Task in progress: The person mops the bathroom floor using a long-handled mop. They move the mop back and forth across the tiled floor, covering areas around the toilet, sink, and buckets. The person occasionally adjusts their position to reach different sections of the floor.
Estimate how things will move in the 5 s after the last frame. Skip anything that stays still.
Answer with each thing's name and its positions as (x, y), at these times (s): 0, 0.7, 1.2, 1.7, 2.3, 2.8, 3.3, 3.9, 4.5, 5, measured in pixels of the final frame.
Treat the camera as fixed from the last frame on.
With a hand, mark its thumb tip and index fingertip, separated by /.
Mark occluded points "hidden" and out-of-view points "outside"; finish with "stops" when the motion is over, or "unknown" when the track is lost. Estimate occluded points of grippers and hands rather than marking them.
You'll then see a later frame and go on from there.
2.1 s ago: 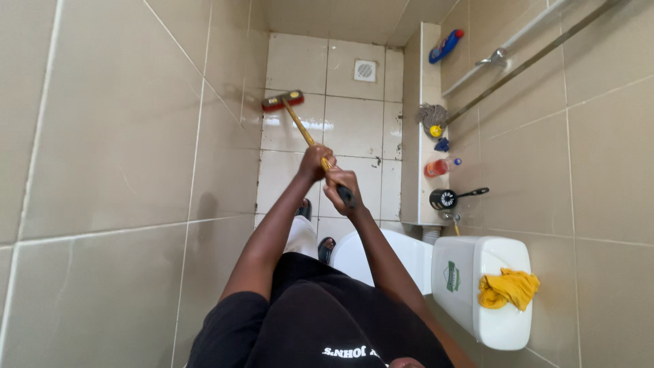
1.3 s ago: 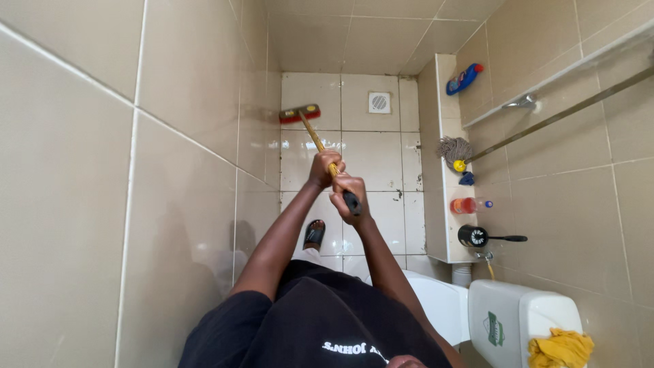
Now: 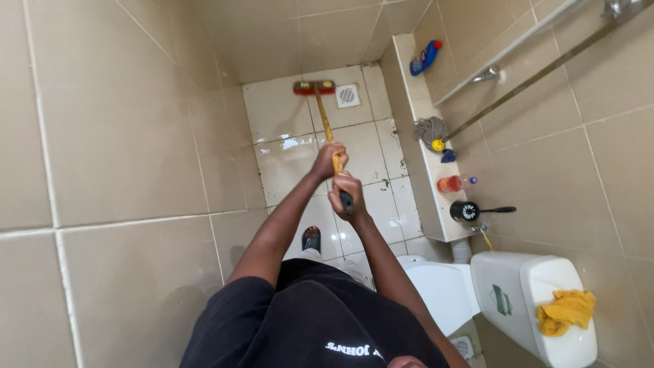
red scrub broom with long yellow handle: (329, 135) (383, 126) (422, 124) (458, 145) (438, 184) (406, 204) (381, 243) (437, 295) (444, 330) (488, 338)
left hand: (345, 157)/(338, 159) (389, 153)/(382, 151) (424, 150)/(423, 150) (474, 175)/(463, 173) (440, 210)/(434, 206) (408, 224)/(403, 222) (393, 248)/(385, 249) (440, 291)/(433, 289) (440, 315)/(432, 315) (466, 303)/(458, 299)
right hand: (331, 192)/(341, 194) (387, 180)/(399, 183) (443, 174)/(456, 177) (503, 196)/(520, 201) (465, 251)/(482, 257) (408, 286)/(420, 290) (429, 350)/(446, 354) outside outside outside

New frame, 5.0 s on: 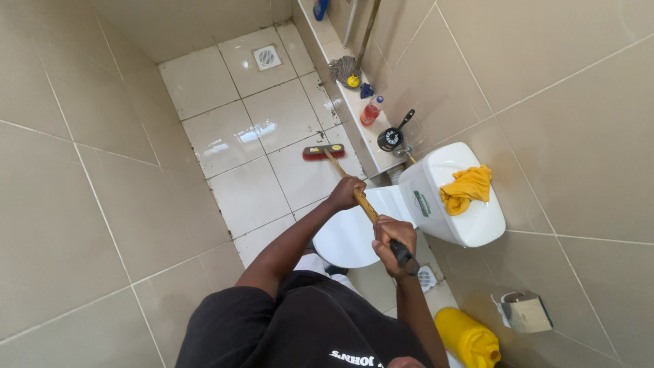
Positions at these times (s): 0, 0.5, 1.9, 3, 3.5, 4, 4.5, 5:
red scrub broom with long yellow handle: (361, 199) (370, 189) (338, 220) (374, 185) (340, 174) (330, 174) (362, 168) (370, 159)
left hand: (364, 192)/(355, 189) (369, 185)/(363, 182) (333, 202)/(330, 209) (373, 179)/(366, 182) (344, 169)/(339, 173) (333, 167)/(326, 172) (369, 168)/(359, 169) (394, 171)/(377, 176)
right hand: (376, 242)/(393, 245) (389, 239)/(405, 240) (379, 276)/(392, 271) (403, 237)/(420, 239) (379, 225)/(395, 225) (358, 208)/(374, 209) (382, 212)/(397, 214) (398, 205)/(409, 208)

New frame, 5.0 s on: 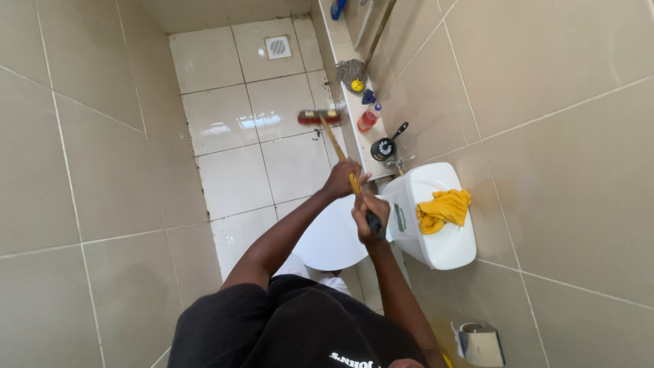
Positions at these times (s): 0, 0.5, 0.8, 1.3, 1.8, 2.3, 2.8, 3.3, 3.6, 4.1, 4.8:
red scrub broom with long yellow handle: (342, 158) (349, 152) (323, 189) (268, 225) (267, 198) (249, 158) (269, 173) (285, 199) (251, 168) (283, 186) (251, 174)
left hand: (369, 176)/(351, 178) (371, 165)/(365, 169) (358, 184)/(354, 196) (270, 217)/(269, 221) (267, 200)/(266, 205) (251, 157)/(244, 155) (258, 170)/(258, 170) (282, 194)/(278, 204) (251, 160)/(243, 159) (287, 188)/(274, 186) (257, 179)/(251, 181)
right hand: (356, 208)/(367, 213) (376, 202)/(387, 205) (383, 225)/(395, 229) (332, 217)/(342, 214) (318, 124)/(330, 135) (310, 120)/(322, 128) (333, 132)/(341, 138) (347, 138)/(359, 146) (312, 148)/(325, 152) (354, 133)/(364, 141) (302, 109)/(314, 116)

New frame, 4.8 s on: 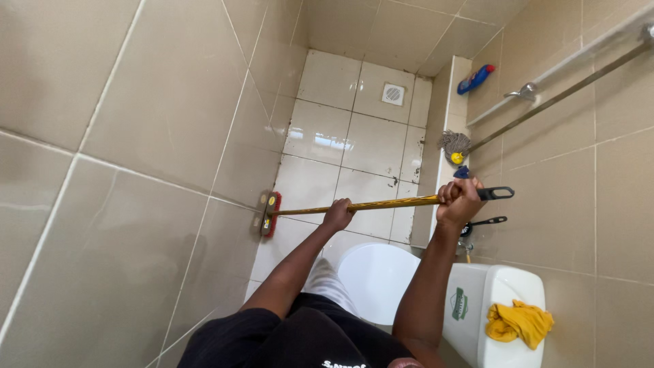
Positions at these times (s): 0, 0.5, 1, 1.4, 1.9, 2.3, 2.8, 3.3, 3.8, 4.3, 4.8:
red scrub broom with long yellow handle: (367, 205) (355, 153) (390, 126) (397, 68) (401, 89) (409, 29) (415, 57) (416, 52) (421, 43) (426, 47) (422, 55)
left hand: (356, 208)/(350, 207) (342, 158)/(338, 158) (375, 142)/(371, 141) (381, 82)/(379, 76) (385, 112)/(381, 113) (398, 49)/(392, 41) (397, 77)/(394, 76) (397, 71)/(396, 69) (398, 65)/(398, 61) (415, 59)/(412, 55) (408, 72)/(406, 72)
right hand: (461, 178)/(470, 189) (429, 131)/(437, 142) (482, 71)/(488, 76) (480, 46)/(486, 53) (482, 25)/(487, 30) (493, 1)/(499, 6) (498, 7)/(504, 11) (488, 3)/(497, 8) outside/(508, 2) (495, 13)/(501, 18) (495, 5)/(502, 6)

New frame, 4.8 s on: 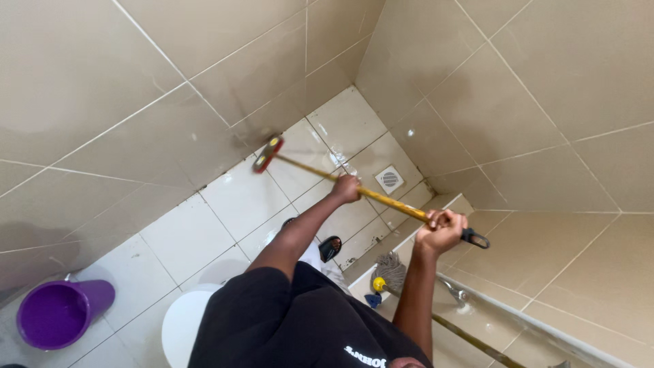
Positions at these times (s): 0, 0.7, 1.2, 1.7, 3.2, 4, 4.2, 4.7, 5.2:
red scrub broom with long yellow handle: (369, 193) (340, 212) (360, 185) (346, 184) (288, 225) (374, 215) (361, 220) (363, 187) (356, 197)
left hand: (360, 193)/(359, 191) (338, 210)/(335, 207) (356, 183)/(358, 181) (337, 190)/(337, 189) (283, 225)/(281, 224) (370, 207)/(366, 204) (352, 215)/(347, 212) (369, 182)/(368, 180) (362, 199)/(362, 195)
right hand: (449, 214)/(453, 222) (425, 230)/(427, 236) (435, 212)/(438, 223) (427, 177)/(433, 186) (353, 218)/(358, 229) (432, 258)/(431, 276) (436, 252)/(436, 269) (365, 221)/(351, 229) (344, 239)/(330, 249)

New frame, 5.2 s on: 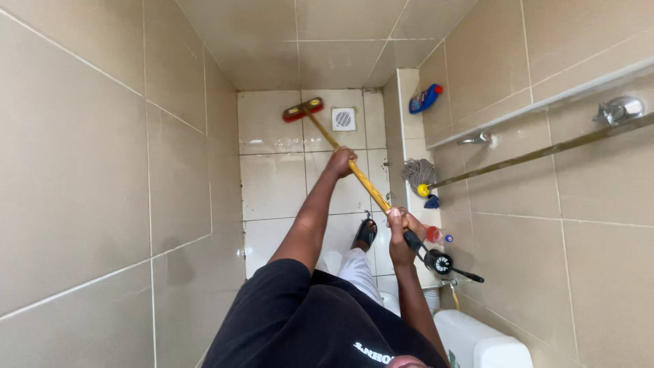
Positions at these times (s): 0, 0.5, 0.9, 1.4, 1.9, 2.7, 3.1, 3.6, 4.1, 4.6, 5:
red scrub broom with long yellow handle: (358, 173) (337, 175) (365, 172) (375, 208) (343, 200) (326, 239) (380, 306) outside outside outside (377, 274)
left hand: (357, 164)/(354, 162) (334, 165)/(333, 160) (368, 158)/(363, 158) (375, 196)/(372, 197) (343, 185)/(342, 187) (324, 218)/(320, 219) (372, 280)/(369, 278) (390, 339)/(384, 335) (365, 342)/(362, 340) outside (370, 256)/(372, 252)
right hand: (395, 213)/(394, 230) (366, 217)/(364, 230) (384, 220)/(389, 236) (369, 254)/(380, 271) (369, 256)/(386, 265) (352, 315)/(369, 321) outside outside outside outside (376, 350)/outside

